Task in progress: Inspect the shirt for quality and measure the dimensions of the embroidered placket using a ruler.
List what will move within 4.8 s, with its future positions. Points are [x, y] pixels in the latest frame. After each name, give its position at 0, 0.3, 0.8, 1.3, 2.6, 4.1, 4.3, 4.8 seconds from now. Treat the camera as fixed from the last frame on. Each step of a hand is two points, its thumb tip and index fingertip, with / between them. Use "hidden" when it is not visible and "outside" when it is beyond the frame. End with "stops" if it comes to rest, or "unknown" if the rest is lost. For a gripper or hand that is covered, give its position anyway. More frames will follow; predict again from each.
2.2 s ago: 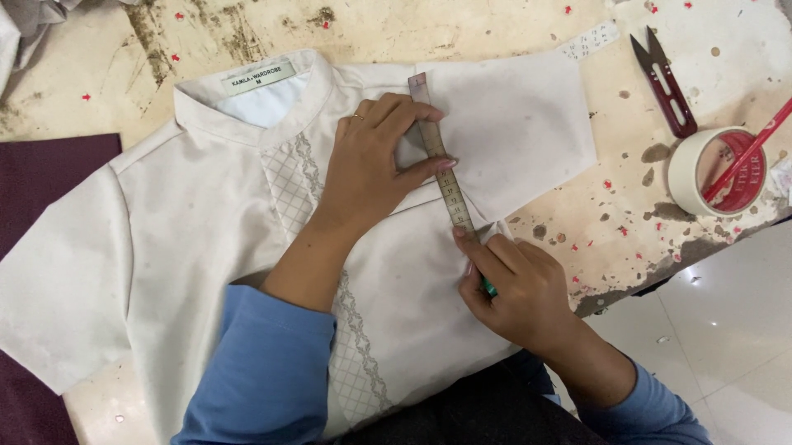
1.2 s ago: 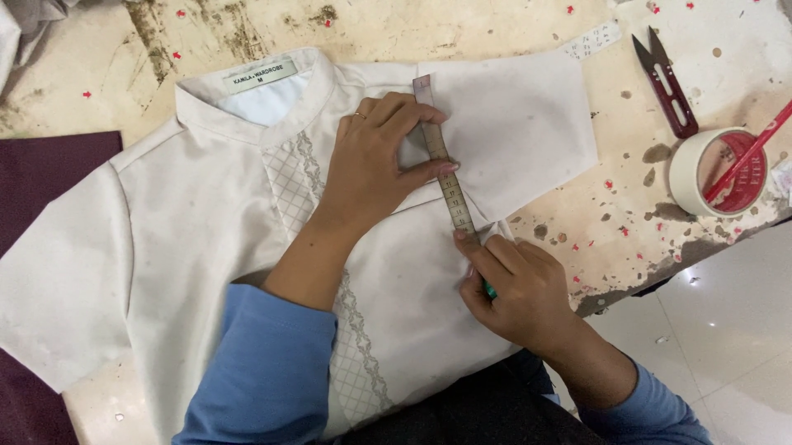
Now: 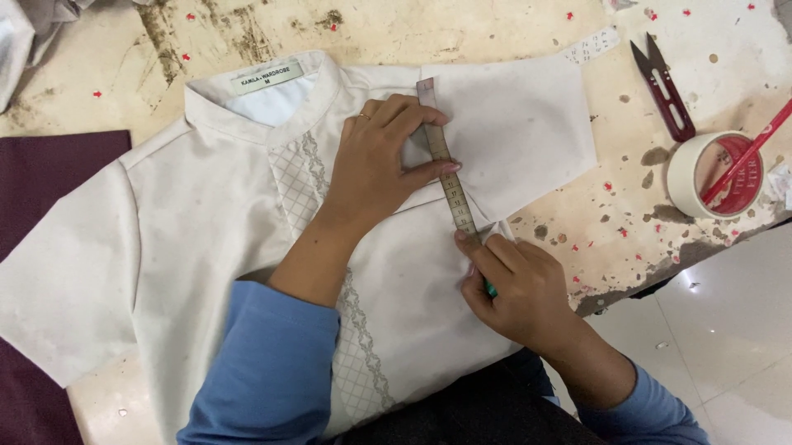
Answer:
measuring tape: [453, 192] [440, 189] [349, 219] [354, 225] stops
left hand: [456, 167]/[443, 122] [431, 155]/[422, 117] [344, 201]/[334, 158] [353, 204]/[339, 160] stops
right hand: [477, 262]/[460, 245] [470, 274]/[454, 234] [383, 306]/[359, 270] [388, 306]/[361, 272] stops

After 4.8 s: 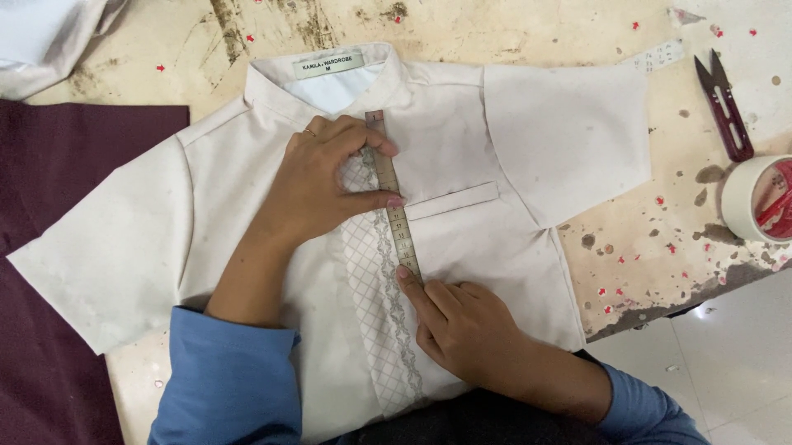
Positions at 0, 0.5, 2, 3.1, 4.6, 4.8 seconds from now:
measuring tape: [398, 224] [398, 224] [517, 197] [517, 197] outside outside
left hand: [401, 204]/[392, 157] [401, 204]/[390, 158] [523, 175]/[511, 128] [522, 173]/[512, 125] unknown
right hand: [425, 308]/[401, 272] [423, 309]/[401, 271] [541, 278]/[519, 243] [542, 278]/[518, 242] [436, 271]/[425, 211] [434, 284]/[422, 230]

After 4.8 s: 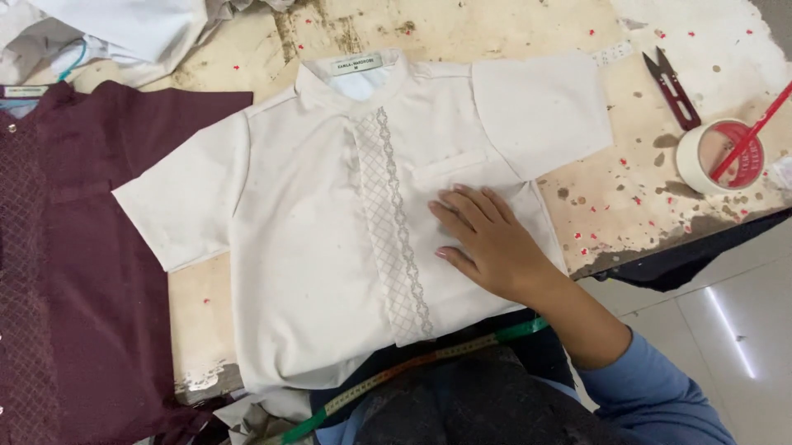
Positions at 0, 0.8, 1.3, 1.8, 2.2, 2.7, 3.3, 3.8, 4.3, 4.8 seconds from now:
cream shirt with embroidered placket: [377, 213] [377, 213] [377, 213] [377, 213] [363, 214] [364, 212] stops
left hand: [121, 432]/[92, 390] [482, 288]/[470, 214] [483, 294]/[471, 219] [484, 295]/[469, 222] [484, 305]/[467, 229] [469, 276]/[419, 233] [473, 292]/[420, 231] [474, 291]/[419, 232] [412, 225]/[374, 203] [388, 212]/[361, 204]
right hand: [439, 251]/[430, 208] [429, 166]/[448, 155] [455, 132]/[451, 107] [407, 200]/[414, 190] [403, 191]/[415, 190] [404, 191]/[413, 190] [404, 188]/[413, 188] [403, 191]/[413, 193] [401, 189]/[412, 187] [387, 215]/[387, 199]

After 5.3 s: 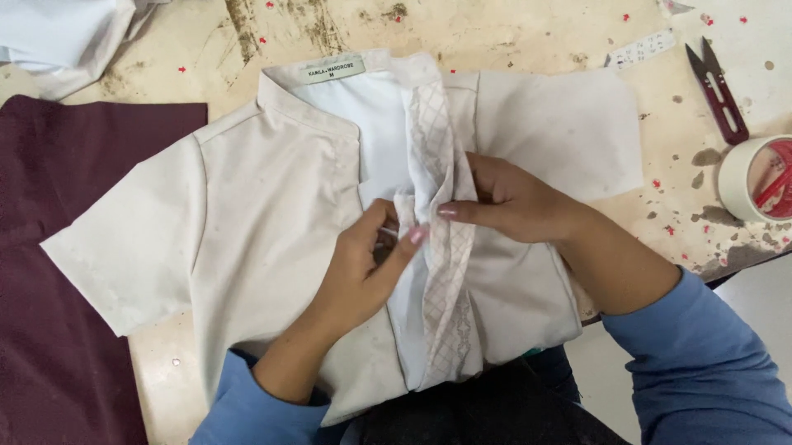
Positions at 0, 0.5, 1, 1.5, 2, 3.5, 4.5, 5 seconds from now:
left hand: [419, 231]/[405, 238] [415, 232]/[424, 238] [401, 221]/[414, 224] [398, 220]/[417, 218] [421, 232]/[407, 239] [409, 223]/[422, 209] [407, 222]/[421, 208] [412, 228]/[417, 219]
right hand: [440, 211]/[421, 184] [442, 210]/[417, 161] [435, 218]/[429, 146] [433, 209]/[423, 170] [431, 204]/[441, 211] [425, 210]/[441, 222] stops

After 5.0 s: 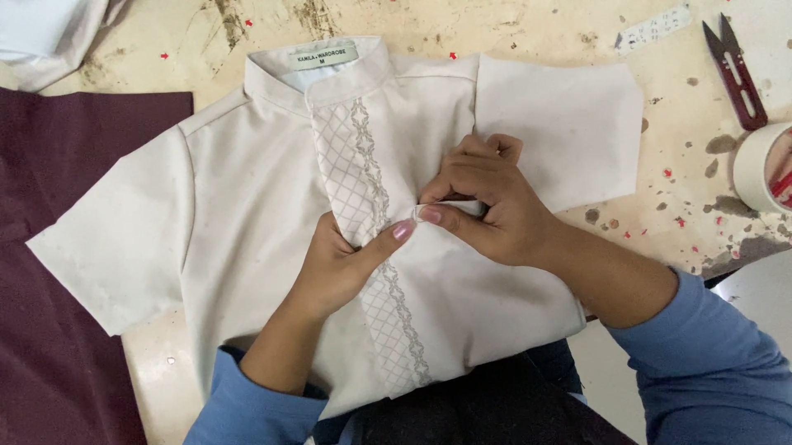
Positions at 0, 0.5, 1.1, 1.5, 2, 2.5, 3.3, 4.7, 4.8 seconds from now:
left hand: [407, 225]/[413, 215] [410, 227]/[371, 249] [411, 223]/[408, 221] [408, 224]/[406, 215] [405, 226]/[405, 218] [414, 219]/[417, 214] [405, 225]/[410, 220] [409, 225]/[411, 212] [411, 224]/[415, 212]

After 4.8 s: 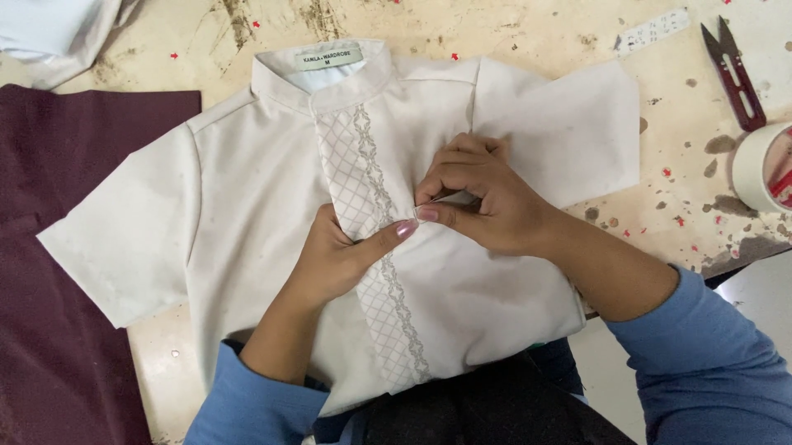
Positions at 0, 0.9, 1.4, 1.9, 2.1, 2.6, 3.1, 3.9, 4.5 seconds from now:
left hand: [414, 218]/[418, 206] [416, 221]/[416, 212] [414, 228]/[415, 214] [413, 235]/[413, 207] stops
right hand: [418, 209]/[426, 212] [421, 214]/[428, 223] [415, 217]/[424, 218] [432, 228]/[417, 228] [432, 229]/[417, 230] [427, 224]/[421, 215] [423, 223]/[427, 223] [421, 220]/[425, 222] [420, 210]/[428, 207]

